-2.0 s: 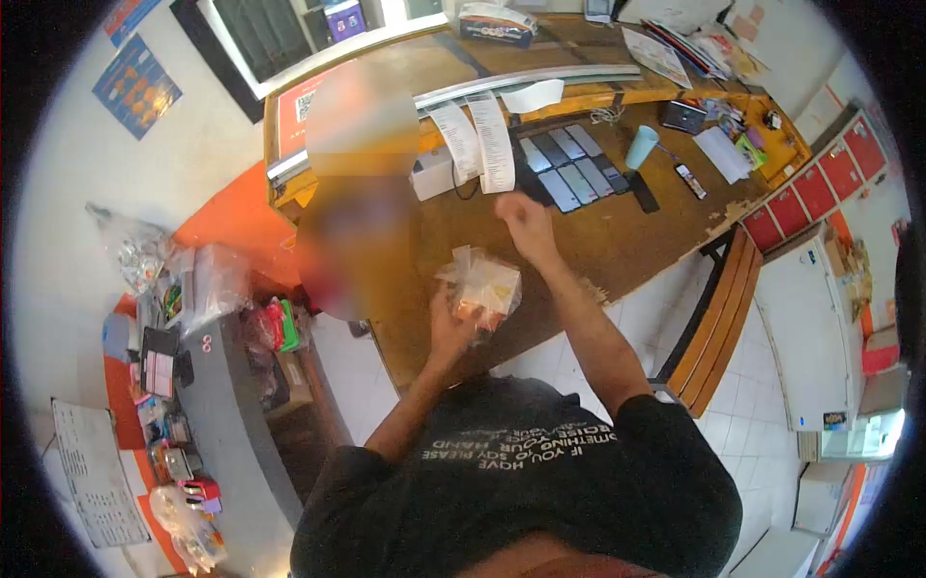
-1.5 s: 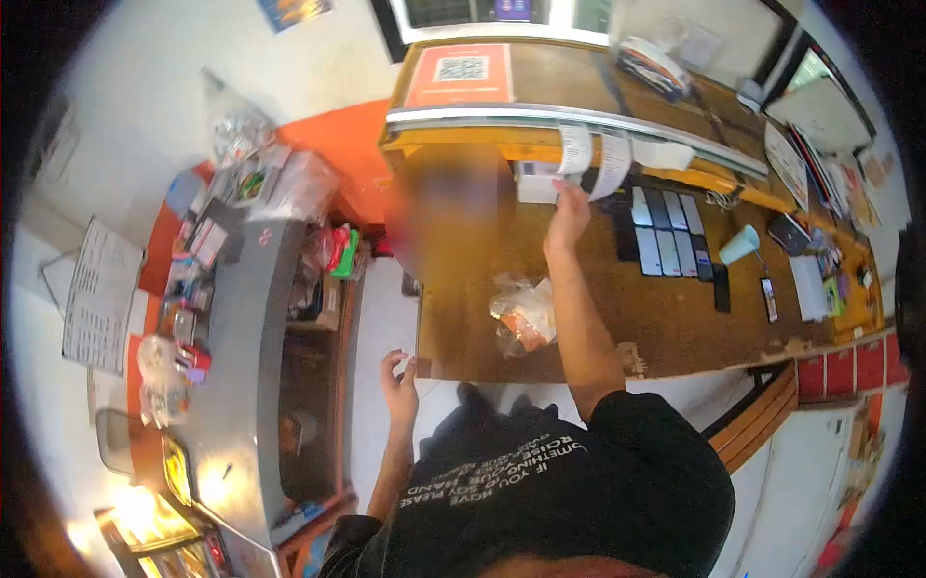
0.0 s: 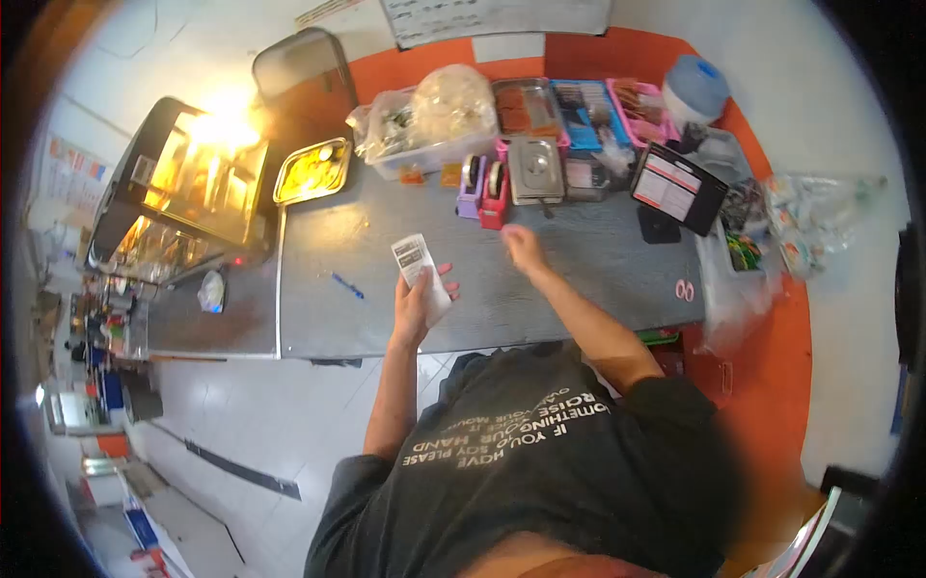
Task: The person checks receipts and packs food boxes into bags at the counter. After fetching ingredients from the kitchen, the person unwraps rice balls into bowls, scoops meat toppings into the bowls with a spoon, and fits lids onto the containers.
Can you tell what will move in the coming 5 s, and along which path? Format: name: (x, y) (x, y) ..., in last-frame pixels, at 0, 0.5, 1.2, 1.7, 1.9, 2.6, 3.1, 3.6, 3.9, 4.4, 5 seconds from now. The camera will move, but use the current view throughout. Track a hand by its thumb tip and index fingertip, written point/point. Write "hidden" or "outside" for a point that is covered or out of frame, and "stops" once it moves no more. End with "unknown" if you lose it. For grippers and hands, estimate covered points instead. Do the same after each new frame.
food box in clear plastic bag: outside outside outside outside outside outside outside (582, 575) outside hidden hidden
long white paper receipt: (421, 276) (427, 271) (426, 253) (391, 252) (411, 245) (562, 577) outside hidden hidden hidden hidden
left hand: (423, 268)/(432, 260) (430, 265)/(443, 273) (428, 260)/(442, 274) (388, 250)/(406, 246) (409, 242)/(427, 236) (601, 535)/(602, 539) outside outside outside outside outside
right hand: (501, 234)/(501, 229) (491, 225)/(495, 221) (491, 200)/(503, 206) (497, 217)/(504, 224) (487, 252)/(487, 261) outside outside outside outside unknown

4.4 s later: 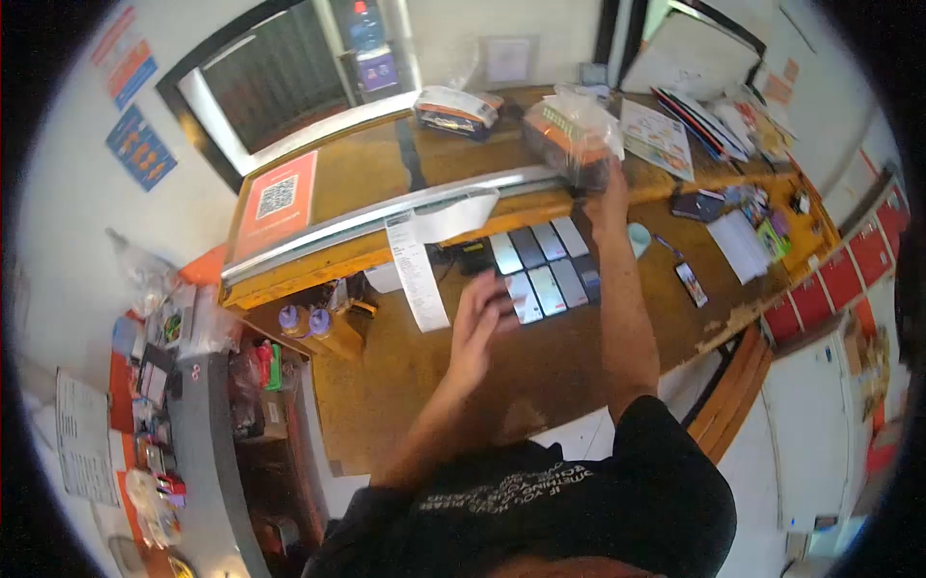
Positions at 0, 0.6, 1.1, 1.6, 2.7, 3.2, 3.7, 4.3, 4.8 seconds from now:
left hand: (493, 307)/(491, 274) outside outside unknown
right hand: (607, 165)/(603, 167) outside/(399, 575) outside unknown

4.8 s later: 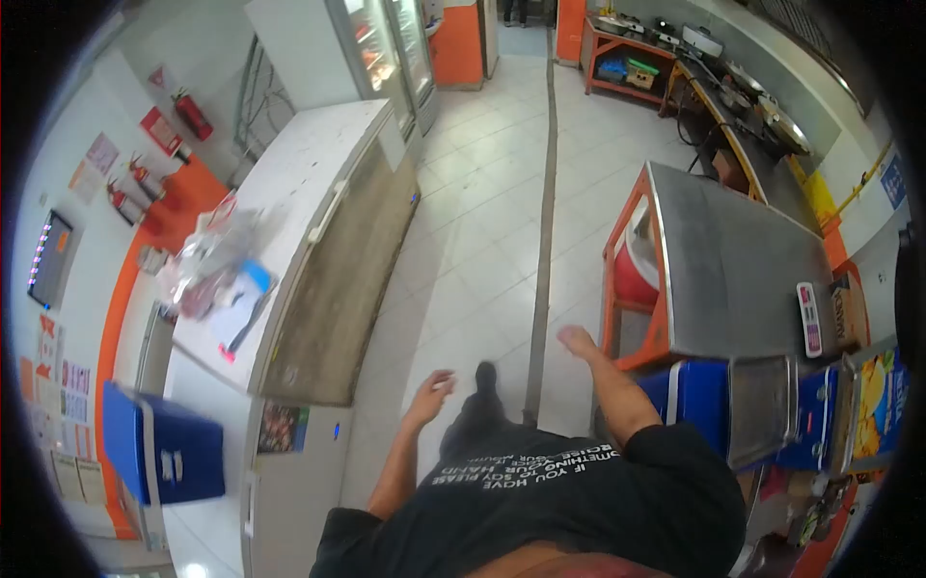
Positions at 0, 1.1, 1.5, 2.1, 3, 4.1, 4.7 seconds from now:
small steel pan of shredded meat: hidden hidden (678, 48) (678, 48) (678, 48) (585, 3) outside
left hand: (452, 381)/(452, 374) (521, 67)/(519, 71) (557, 27)/(558, 30) (575, 20)/(575, 23) (630, 20)/(631, 22) outside outside
right hand: (560, 336)/(560, 338) (567, 80)/(567, 82) (591, 125)/(593, 130) (599, 35)/(598, 37) (674, 47)/(676, 51) outside outside

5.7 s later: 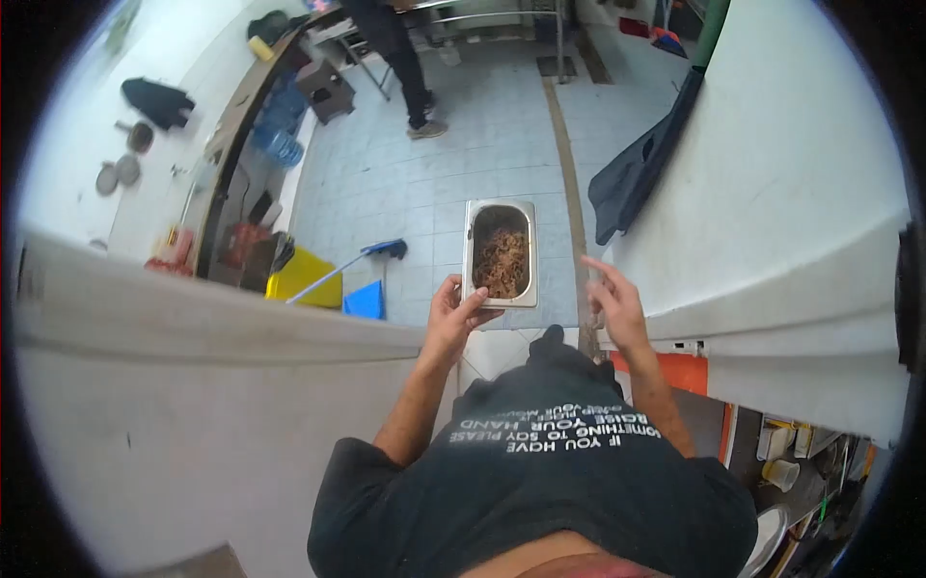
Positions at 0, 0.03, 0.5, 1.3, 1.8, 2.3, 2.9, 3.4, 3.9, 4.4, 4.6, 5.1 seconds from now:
small steel pan of shredded meat: (501, 253) (503, 243) (527, 143) (626, 59) (682, 60) (740, 107) (742, 106) (622, 87) (524, 129) (510, 304) (517, 395) (574, 542)
dark long-handled spoon: hidden hidden hidden hidden hidden (845, 195) (755, 29) (613, 9) (506, 53) (486, 267) (505, 356) (544, 569)
left hand: (481, 287)/(476, 281) (486, 272)/(482, 266) (511, 126)/(509, 127) (620, 30)/(618, 30) (679, 26)/(678, 26) (737, 59)/(738, 62) (740, 48)/(743, 52) (648, 29)/(652, 33) (551, 66)/(551, 71) (538, 247)/(540, 256) (544, 361)/(546, 368) (583, 560)/(587, 561)
right hand: (591, 285)/(583, 261) (592, 268)/(582, 244) (551, 107)/(527, 88) (732, 83)/(731, 85) (826, 104)/(831, 99) (841, 190)/(842, 198) (757, 31)/(759, 34) (603, 4)/(612, 9) (505, 49)/(504, 50) (478, 253)/(479, 258) (494, 347)/(496, 352) outside

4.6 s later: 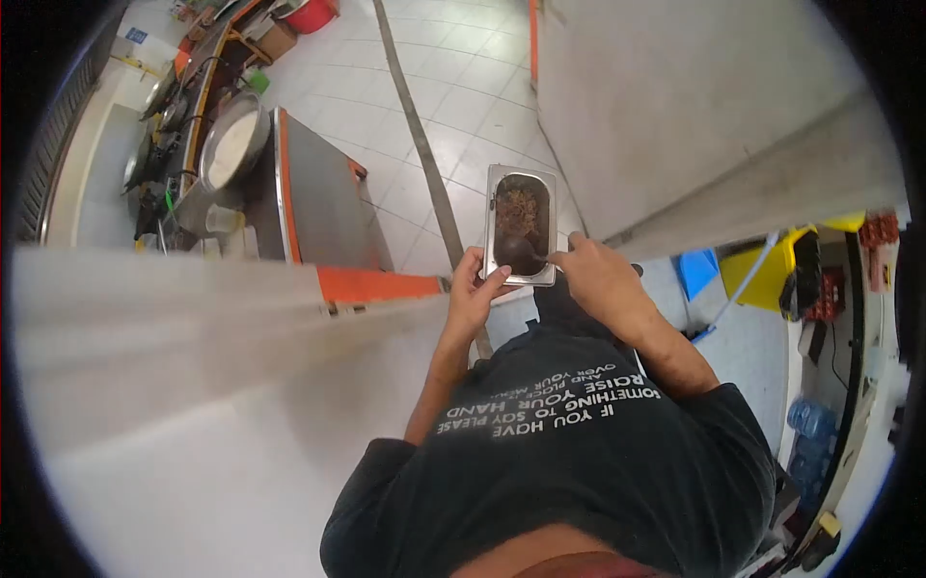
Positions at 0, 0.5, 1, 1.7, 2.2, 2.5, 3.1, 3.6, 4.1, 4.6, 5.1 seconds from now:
small steel pan of shredded meat: (521, 224) (368, 40) outside outside outside outside outside outside outside outside outside
dark long-handled spoon: (553, 260) (410, 58) outside outside outside outside outside outside outside outside outside
left hand: (505, 269)/(499, 261) (373, 77)/(369, 79) outside/(316, 2) outside outside outside outside outside outside outside outside
right hand: (569, 268)/(565, 262) outside outside outside outside outside outside outside outside outside outside

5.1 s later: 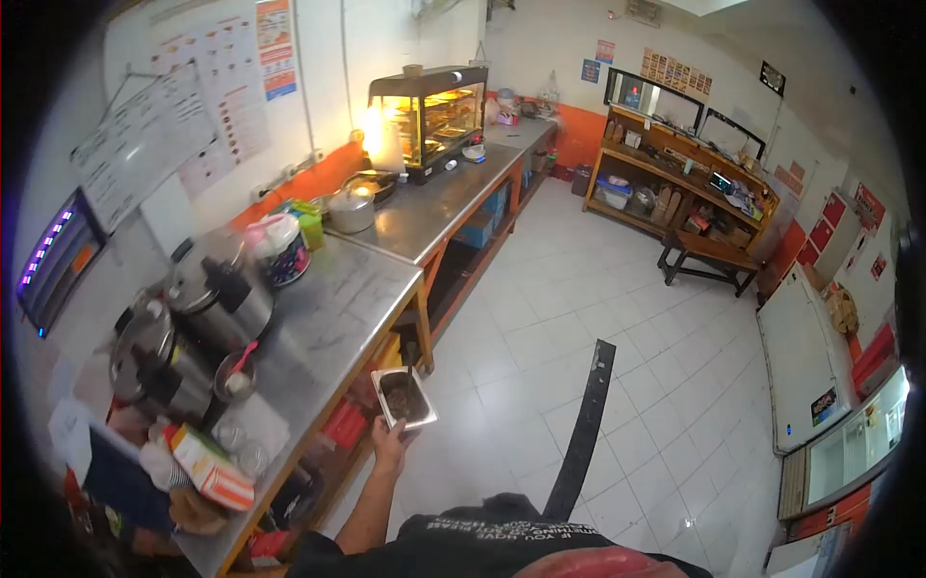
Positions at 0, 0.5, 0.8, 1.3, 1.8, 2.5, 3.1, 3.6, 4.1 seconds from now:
small steel pan of shredded meat: (404, 397) (451, 219) (438, 196) (442, 173) (442, 173) (442, 173) (442, 173) (442, 173) hidden
dark long-handled spoon: (407, 379) (448, 213) (432, 192) (430, 179) (430, 179) (430, 179) (430, 179) hidden hidden
curled white order slip: (450, 165) (450, 165) (450, 165) (450, 165) (470, 147) (458, 81) (450, 83) (448, 79) (456, 75)
short white order slip: hidden (457, 77) (457, 77) (457, 77) (457, 77) (459, 75) (431, 80) stops
left hand: (403, 421)/(396, 417) (447, 230)/(443, 233) (437, 208)/(433, 210) (436, 193)/(434, 197) (472, 125)/(463, 121) (464, 77)/(456, 70) (439, 83)/(430, 76) (453, 80)/(441, 73) (460, 77)/(451, 71)
right hand: (560, 524)/(563, 520) (575, 349)/(577, 349) (526, 201)/(523, 203) (465, 166)/(466, 165) (471, 129)/(469, 133) (466, 69)/(464, 68) (448, 71)/(447, 70) (448, 69)/(448, 70) (517, 129)/(518, 131)

